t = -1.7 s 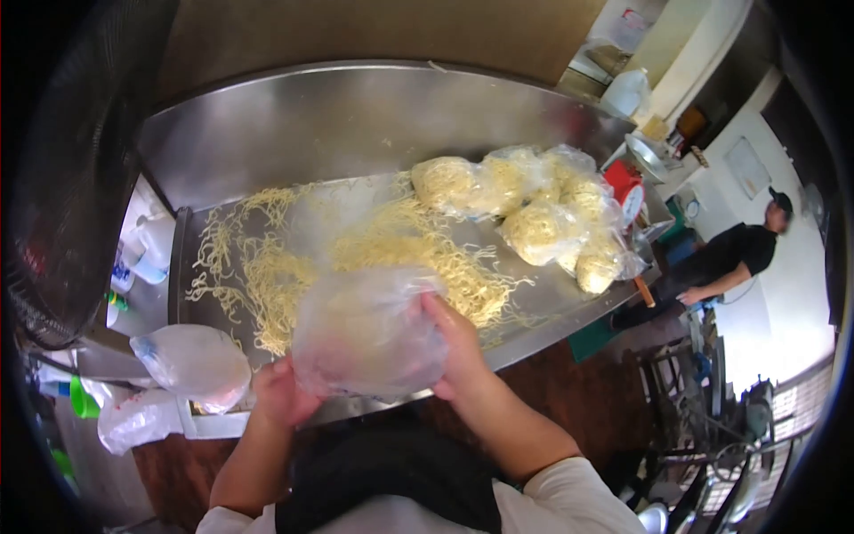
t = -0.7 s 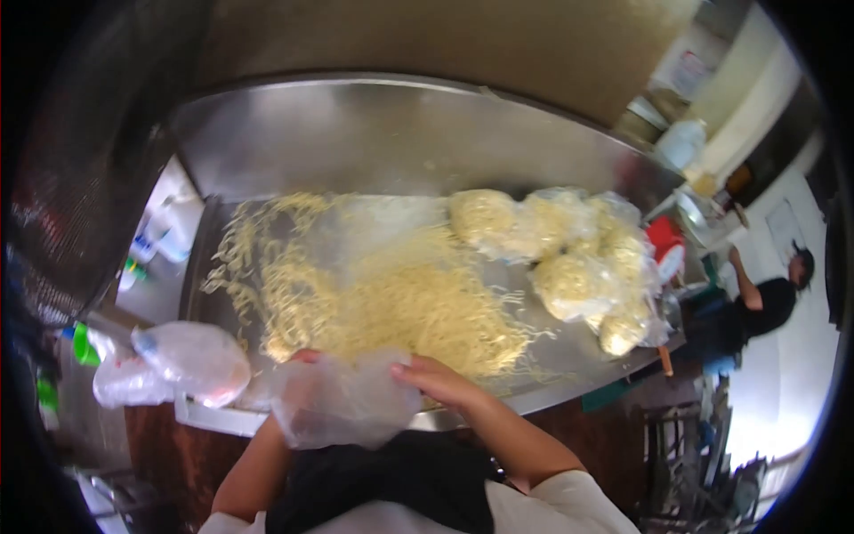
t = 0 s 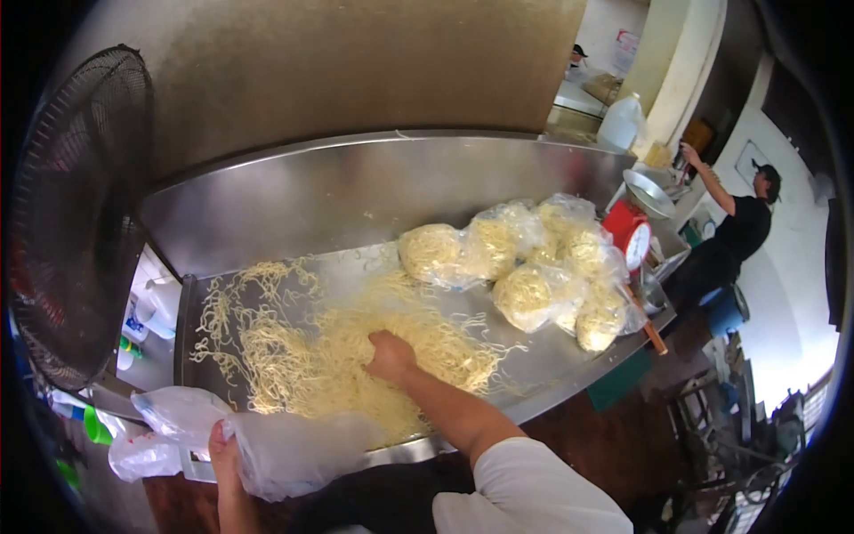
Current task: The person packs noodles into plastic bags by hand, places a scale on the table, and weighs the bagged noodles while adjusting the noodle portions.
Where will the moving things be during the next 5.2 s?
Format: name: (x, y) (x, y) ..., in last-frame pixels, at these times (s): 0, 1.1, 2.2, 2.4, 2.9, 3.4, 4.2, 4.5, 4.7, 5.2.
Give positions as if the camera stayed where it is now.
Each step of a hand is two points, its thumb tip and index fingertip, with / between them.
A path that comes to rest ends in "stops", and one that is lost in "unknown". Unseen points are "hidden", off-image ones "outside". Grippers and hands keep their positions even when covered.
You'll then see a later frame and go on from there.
clear plastic bag: (294, 451) (256, 313) (268, 440) (240, 446) (281, 455) (219, 434) (284, 431) (252, 416) (267, 421) (281, 455)
large bunch of yellow noodles: (387, 358) (390, 269) (319, 400) (295, 415) (282, 380) (199, 326) (316, 398) (298, 417) (307, 417) (305, 401)
left hand: (239, 430)/(237, 422) (204, 297)/(215, 291) (243, 372)/(253, 367) (183, 401)/(198, 383) (297, 404)/(290, 380) (132, 346)/(139, 297) (280, 401)/(274, 369) (286, 370)/(289, 352) (254, 368)/(261, 362) (301, 420)/(304, 394)
right hand: (367, 366)/(371, 344) (414, 293)/(388, 209) (353, 402)/(337, 367) (353, 402)/(347, 382) (288, 390)/(276, 357) (432, 368)/(429, 346) (343, 391)/(333, 377) (288, 414)/(275, 405) (291, 410)/(284, 400) (300, 408)/(301, 393)

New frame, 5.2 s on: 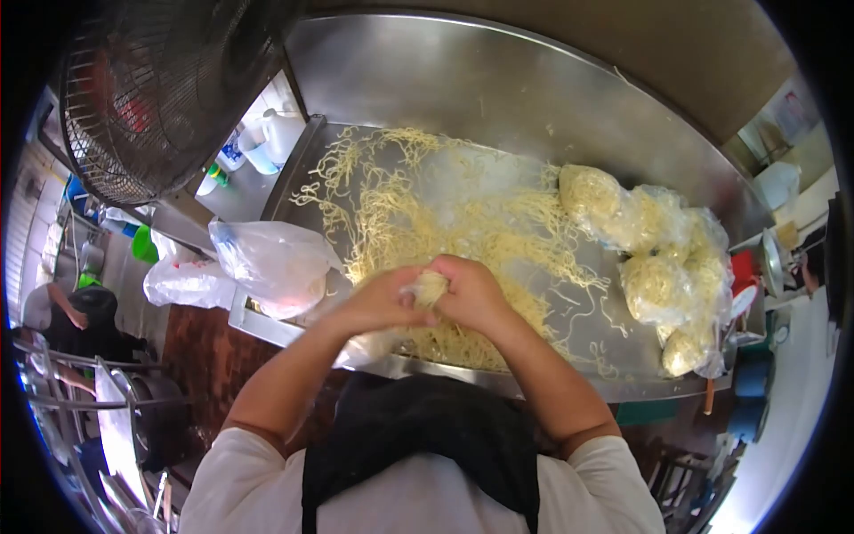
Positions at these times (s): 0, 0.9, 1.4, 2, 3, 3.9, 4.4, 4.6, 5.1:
clear plastic bag: (374, 342) (368, 327) (397, 317) (395, 323) (392, 335) (425, 327) (652, 404) (700, 395) (806, 323)
large bunch of yellow noodles: (424, 291) (436, 294) (420, 294) (419, 285) (406, 325) (416, 302) (480, 362) (561, 378) (770, 313)
left hand: (417, 311)/(434, 284) (368, 306)/(357, 286) (401, 314)/(405, 278) (406, 303)/(400, 293) (400, 313)/(399, 304) (384, 299)/(394, 291) (595, 352)/(593, 317) (659, 353)/(665, 327) (806, 274)/(801, 268)
right hand: (426, 299)/(432, 282) (550, 296)/(550, 272) (441, 295)/(437, 276) (486, 319)/(485, 308) (399, 310)/(403, 300) (452, 325)/(461, 311) (573, 351)/(580, 309) (639, 368)/(630, 354) (823, 319)/(824, 310)

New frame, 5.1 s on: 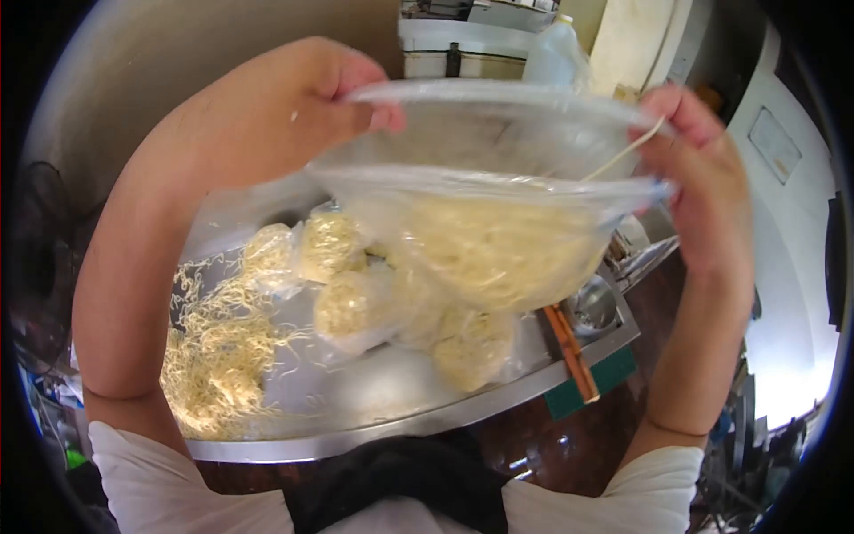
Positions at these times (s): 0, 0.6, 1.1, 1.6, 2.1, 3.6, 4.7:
clear plastic bag: (491, 214) (605, 134) (582, 151) (598, 150) stops
large bunch of yellow noodles: (494, 247) (612, 149) (589, 163) stops
handful of yellow noodles: hidden hidden hidden hidden hidden (237, 230) (295, 313)
left hand: (383, 122)/(387, 125) (625, 61)/(614, 69) (596, 97)/(578, 93) (304, 223)/(279, 204) (270, 381)/(229, 368) (234, 383)/(229, 379) (265, 363)/(286, 375)
right hand: (648, 137)/(633, 116) (680, 104)/(675, 100) (655, 126)/(651, 130) (682, 130)/(681, 122) (641, 103)/(633, 90) (201, 177)/(193, 202) (274, 295)/(276, 304)

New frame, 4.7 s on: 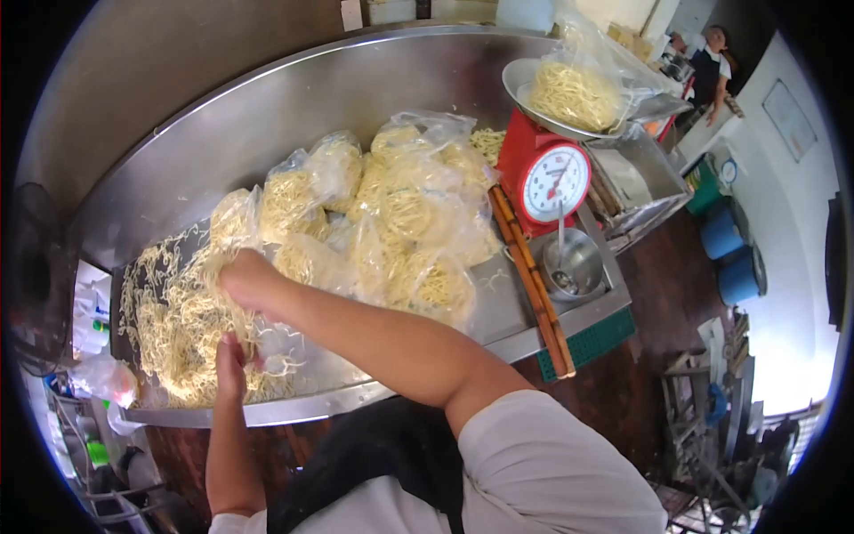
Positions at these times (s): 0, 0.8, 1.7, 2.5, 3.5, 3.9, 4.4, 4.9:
clear plastic bag: (584, 87) (584, 87) (590, 90) (600, 98) (578, 86) (544, 91) stops
handful of yellow noodles: (227, 287) outside (688, 7) hidden hidden hidden hidden hidden
handful of yellow noodles: hidden hidden hidden hidden hidden (231, 376) (156, 337) (140, 323)
left hand: (221, 334)/(243, 344) (385, 117)/(369, 50) (602, 64)/(570, 63) (620, 65)/(604, 74) (232, 325)/(220, 317) (225, 366)/(224, 362) (134, 326)/(136, 318) (73, 317)/(75, 307)

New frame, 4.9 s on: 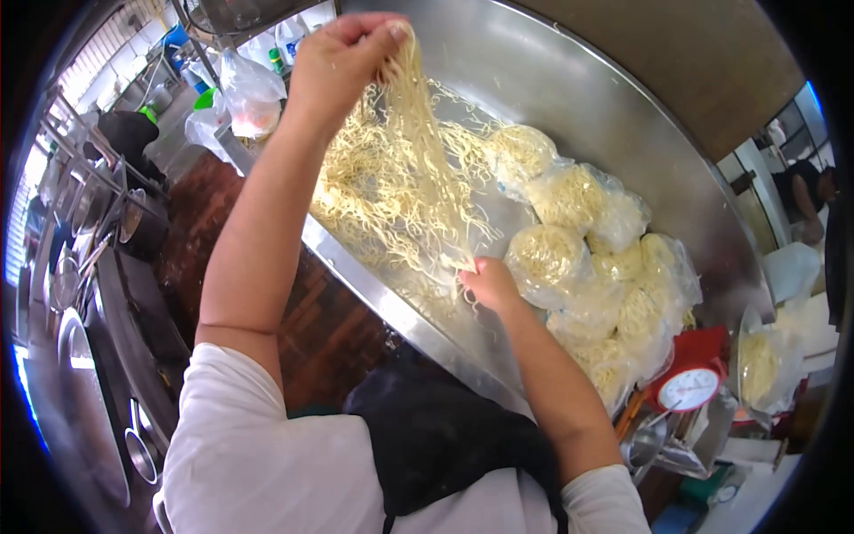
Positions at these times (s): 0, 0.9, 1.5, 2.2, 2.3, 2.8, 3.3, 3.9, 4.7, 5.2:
clear plastic bag: (767, 364) (767, 364) (767, 364) (769, 384) (774, 387) (777, 395) (768, 381) (764, 372) (680, 267) (345, 217)
large bunch of yellow noodles: (758, 367) (758, 367) (758, 367) (758, 367) (758, 367) (758, 367) (758, 367) (749, 375) (654, 271) (352, 217)
handful of yellow noodles: (416, 127) (572, 219) hidden hidden hidden hidden hidden hidden hidden hidden
left hand: (398, 29)/(401, 26) (557, 200)/(566, 144) (438, 209)/(438, 184) (785, 376)/(777, 369) (792, 370)/(784, 372) (793, 379)/(784, 377) (784, 380)/(779, 374) (774, 366)/(767, 365) (786, 87)/(732, 108) (279, 218)/(272, 232)
right hand: (462, 275)/(466, 273) (579, 194)/(548, 178) unknown

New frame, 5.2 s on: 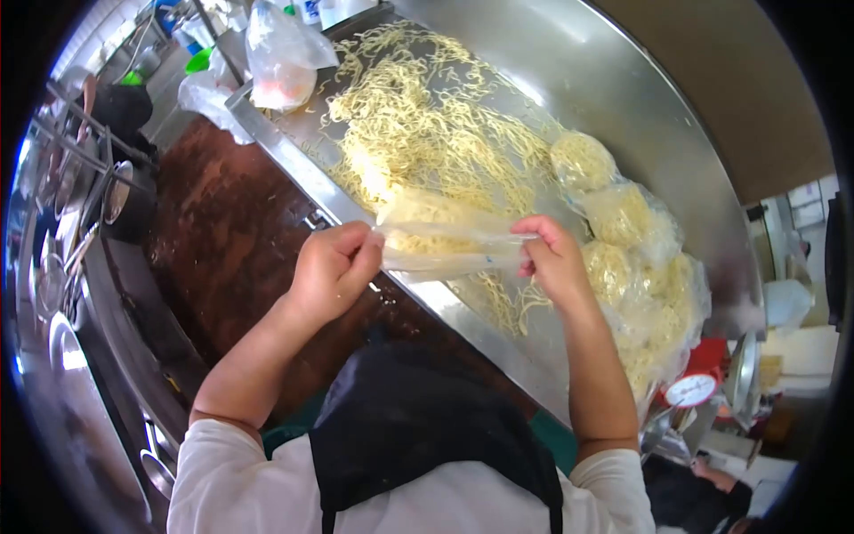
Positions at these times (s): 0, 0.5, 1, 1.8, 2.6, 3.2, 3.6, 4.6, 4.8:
clear plastic bag: (447, 238) (461, 224) (433, 223) (433, 192) (434, 229) (434, 233) (433, 234) (454, 257) (454, 257)
large bunch of yellow noodles: (434, 227) (448, 247) (445, 264) (463, 258) (437, 239) stops
few noodle strands: hidden hidden hidden (479, 121) outside (395, 95) hidden hidden hidden
left hand: (377, 242)/(365, 259) (437, 200)/(441, 203) (412, 180)/(428, 171) (469, 126)/(471, 152) outside (401, 91)/(408, 81) (427, 181)/(420, 180) (370, 161)/(375, 156) (384, 164)/(395, 144)
right hand: (528, 245)/(512, 233) (527, 199)/(524, 174) (443, 230)/(449, 233) (477, 131)/(485, 119) (463, 252)/(474, 256) (462, 251)/(469, 245) (465, 247)/(469, 242) (554, 286)/(559, 281) (566, 212)/(567, 205)

